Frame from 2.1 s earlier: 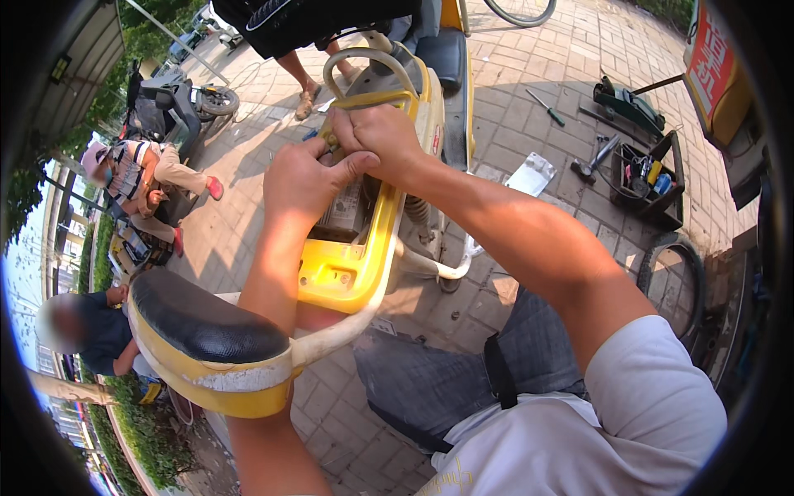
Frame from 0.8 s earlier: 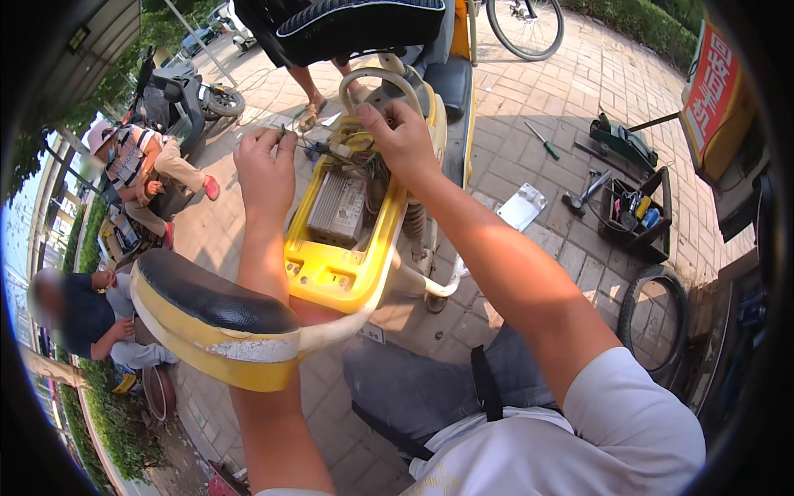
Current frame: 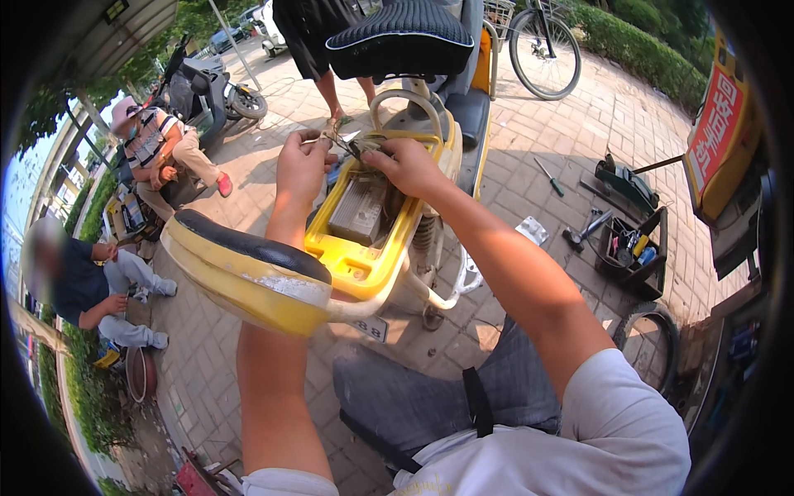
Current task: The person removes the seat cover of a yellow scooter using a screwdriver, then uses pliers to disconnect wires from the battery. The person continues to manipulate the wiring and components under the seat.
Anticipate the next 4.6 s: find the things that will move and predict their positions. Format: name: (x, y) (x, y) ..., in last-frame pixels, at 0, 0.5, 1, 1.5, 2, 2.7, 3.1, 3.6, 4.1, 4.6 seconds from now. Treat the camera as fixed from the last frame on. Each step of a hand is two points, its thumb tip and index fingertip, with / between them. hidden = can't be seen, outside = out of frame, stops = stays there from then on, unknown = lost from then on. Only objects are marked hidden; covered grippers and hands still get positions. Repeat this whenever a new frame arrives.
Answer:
wire bundle with white connector: (337, 141) (370, 155) (375, 162) (372, 163) (371, 163) (380, 149) (379, 152) (374, 156) (373, 158) (371, 148)
left hand: (323, 134)/(323, 135) (365, 161)/(374, 141) (385, 181)/(383, 160) (399, 184)/(380, 163) (401, 184)/(376, 166) (419, 167)/(382, 163) (420, 168)/(384, 160) (390, 173)/(384, 160) (390, 173)/(386, 160) (383, 161)/(361, 152)
right hand: (365, 157)/(378, 160) (375, 151)/(375, 164) (383, 160)/(379, 169) (386, 164)/(387, 177) (385, 164)/(388, 178) (399, 151)/(391, 163) (400, 147)/(391, 160) (394, 154)/(396, 168) (393, 157)/(400, 171) (400, 146)/(406, 160)

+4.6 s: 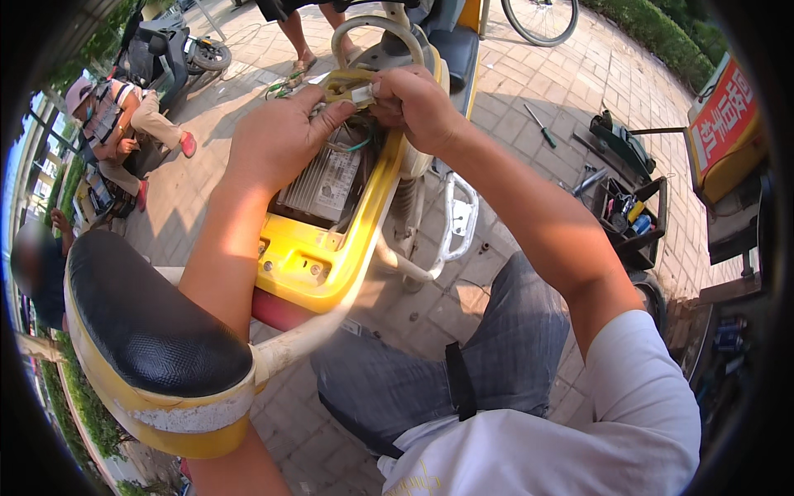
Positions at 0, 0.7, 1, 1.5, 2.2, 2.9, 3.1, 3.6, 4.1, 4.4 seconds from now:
silver finned controller box: (321, 182) (321, 182) (302, 180) (306, 168) (482, 149) hidden hidden hidden hidden (461, 163)
wire bundle with white connector: (333, 94) (283, 83) (282, 82) (282, 82) (297, 81) (333, 90) (309, 80) (331, 69) (331, 80) (317, 90)
left hand: (349, 111)/(322, 100) (304, 75)/(299, 75) (306, 74)/(300, 82) (292, 68)/(295, 84) (309, 86)/(306, 72) (331, 91)/(341, 86) (315, 76)/(323, 65) (334, 81)/(337, 59) (302, 61)/(327, 73) (293, 88)/(308, 80)
right hand: (372, 90)/(380, 108) (376, 99)/(381, 84) (343, 191)/(305, 183) (354, 166)/(284, 130) (514, 154)/(494, 157) (398, 126)/(405, 77) (328, 120)/(334, 63) (335, 82)/(338, 71) (355, 105)/(356, 75) (452, 210)/(446, 210)

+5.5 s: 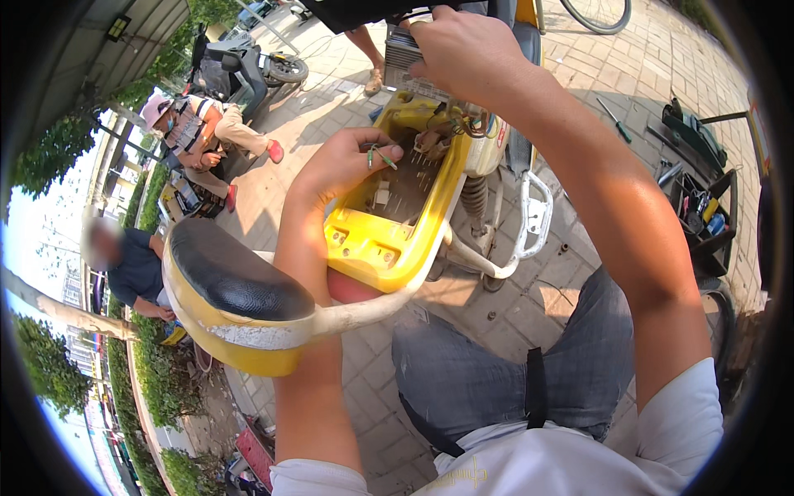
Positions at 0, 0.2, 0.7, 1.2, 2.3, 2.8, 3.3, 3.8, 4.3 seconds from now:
silver finned controller box: (407, 52) (419, 76) (443, 80) (443, 80) hidden hidden hidden hidden hidden
wire bundle with white connector: (380, 159) (386, 157) (352, 145) (289, 120) hidden hidden hidden hidden (342, 120)
left hand: (403, 152)/(396, 157) (401, 152)/(396, 157) (370, 130)/(369, 142) (307, 105)/(314, 119) (354, 126)/(352, 122) (372, 134)/(368, 122) (371, 132)/(368, 118) (369, 127)/(366, 111) (371, 126)/(368, 109)
right hand: (426, 68)/(435, 54) (428, 77)/(432, 57) (522, 86)/(528, 78) (456, 163)/(447, 159) (451, 114)/(437, 113) (446, 136)/(437, 130) (452, 138)/(446, 124) (438, 140)/(433, 117) (452, 145)/(445, 125)

